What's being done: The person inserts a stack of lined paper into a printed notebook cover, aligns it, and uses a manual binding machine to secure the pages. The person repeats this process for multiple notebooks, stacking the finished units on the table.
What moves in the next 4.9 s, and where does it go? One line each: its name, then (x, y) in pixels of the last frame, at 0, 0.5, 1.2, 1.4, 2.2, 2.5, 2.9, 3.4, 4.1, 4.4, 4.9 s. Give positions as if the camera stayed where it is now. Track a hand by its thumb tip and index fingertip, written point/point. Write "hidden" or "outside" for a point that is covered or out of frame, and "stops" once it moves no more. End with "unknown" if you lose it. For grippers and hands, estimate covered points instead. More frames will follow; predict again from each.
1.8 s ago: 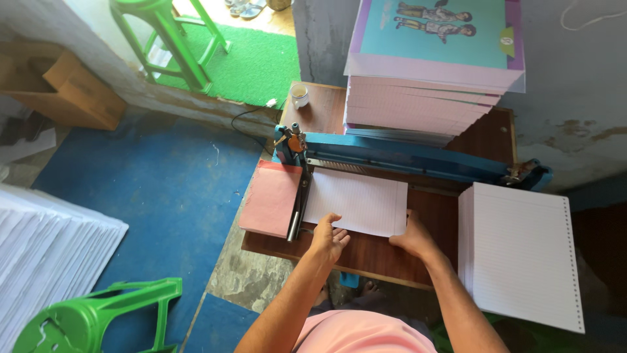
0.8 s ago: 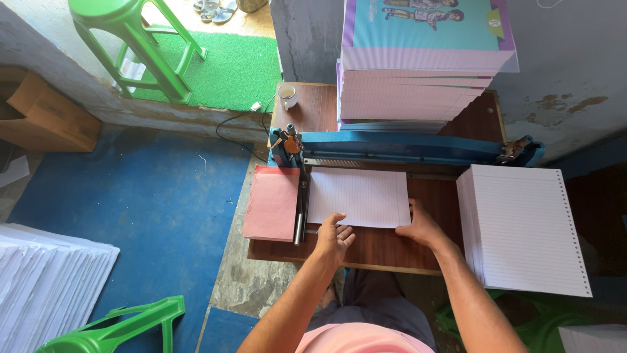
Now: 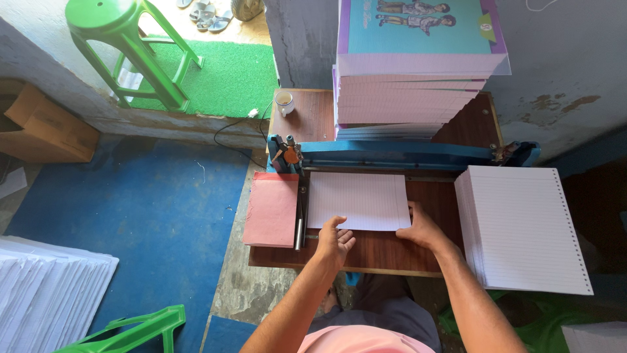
lined pages with teal back cover: (358, 202) (357, 202) (362, 210) (367, 206) (401, 169) (409, 183) (469, 206) (520, 230) stops
left hand: (344, 216)/(336, 226) (339, 222)/(341, 223) (357, 243)/(365, 226) (360, 230)/(367, 218) (367, 168)/(369, 158) (378, 174)/(379, 169) (432, 196)/(430, 197) (481, 221)/(473, 223) (481, 226)/(462, 223) (484, 218)/(464, 222) (502, 210)/(493, 213)
right hand: (394, 232)/(404, 200) (399, 212)/(402, 200) (407, 231)/(403, 221) (413, 225)/(407, 216) (408, 188)/(404, 181) (449, 190)/(446, 187) (512, 210)/(509, 209) (561, 235)/(559, 235) (557, 237)/(561, 234) (566, 223)/(559, 232) (557, 216)/(545, 226)

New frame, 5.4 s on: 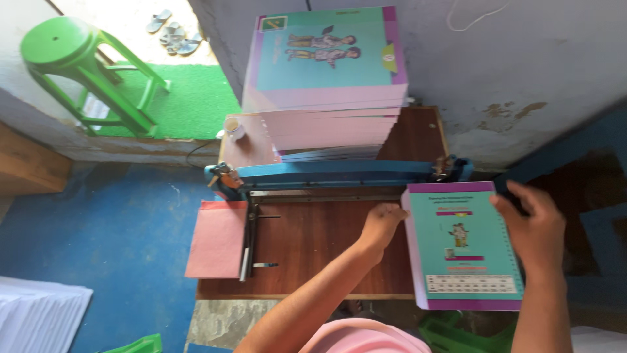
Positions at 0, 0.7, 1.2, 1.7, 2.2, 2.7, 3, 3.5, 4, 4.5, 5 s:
lined pages with teal front cover: (327, 48) (327, 48) (327, 49) (328, 48) (327, 48) (328, 49) (329, 49) (328, 47) (325, 40) (325, 56) (328, 76)
left hand: (407, 212)/(406, 210) (311, 133)/(305, 104) (301, 101)/(300, 75) (298, 98)/(296, 73) (297, 97)/(296, 75) (299, 99)/(297, 74) (301, 102)/(297, 74) (301, 101)/(298, 74) (310, 89)/(304, 56) (290, 76)/(292, 70) (279, 85)/(281, 77)
right hand: (494, 203)/(512, 188) (353, 113)/(350, 91) (356, 95)/(357, 75) (358, 94)/(359, 75) (361, 94)/(362, 78) (364, 91)/(363, 83) (365, 88)/(365, 83) (364, 87)/(365, 83) (361, 57)/(364, 56) (390, 97)/(396, 72) (410, 87)/(404, 78)

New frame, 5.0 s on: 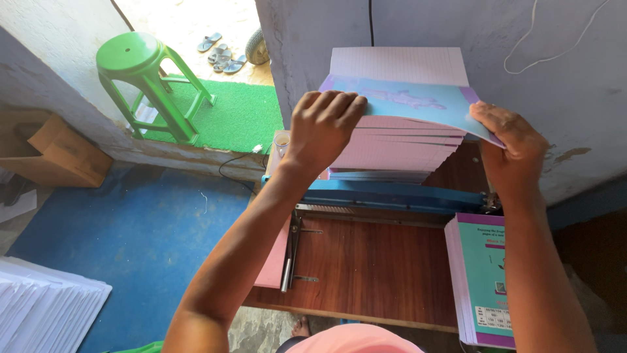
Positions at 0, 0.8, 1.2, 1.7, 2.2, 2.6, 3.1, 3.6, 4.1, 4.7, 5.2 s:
lined pages with teal front cover: (407, 102) (387, 221) (378, 234) stops
left hand: (357, 106)/(361, 99) (334, 214)/(335, 211) (337, 227)/(336, 226) (323, 226)/(323, 218) stops
right hand: (479, 119)/(475, 111) (435, 226)/(433, 215) (416, 240)/(416, 231) (417, 237)/(416, 227) (419, 234)/(421, 224) (421, 233)/(419, 227) (422, 232)/(419, 226) (423, 232)/(419, 225) (425, 231)/(418, 228) (433, 239)/(433, 231) (440, 240)/(433, 234)

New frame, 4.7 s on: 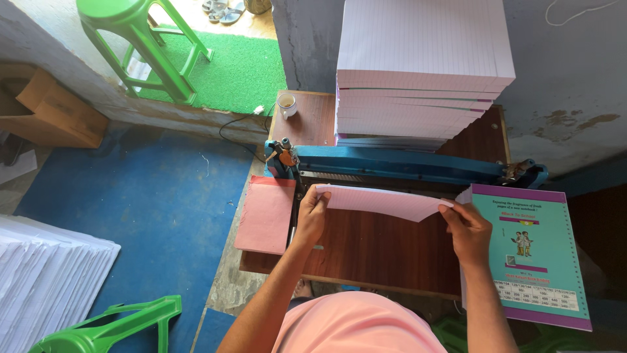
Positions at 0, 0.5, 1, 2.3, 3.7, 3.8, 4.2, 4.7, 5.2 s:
lined pages with teal front cover: (383, 201) (383, 202) (381, 208) (364, 212) (354, 210) stops
left hand: (328, 193)/(332, 193) (328, 194)/(331, 188) (321, 201)/(331, 197) (326, 205)/(327, 205) (325, 230)/(331, 231) (325, 231)/(331, 230) (332, 229)/(335, 229) stops
right hand: (443, 210)/(444, 202) (450, 211)/(443, 204) (450, 213)/(443, 213) (407, 230)/(404, 229) (396, 227)/(399, 214) (396, 226)/(398, 214) (399, 221)/(397, 214) (402, 221)/(400, 213) (395, 246)/(401, 211)

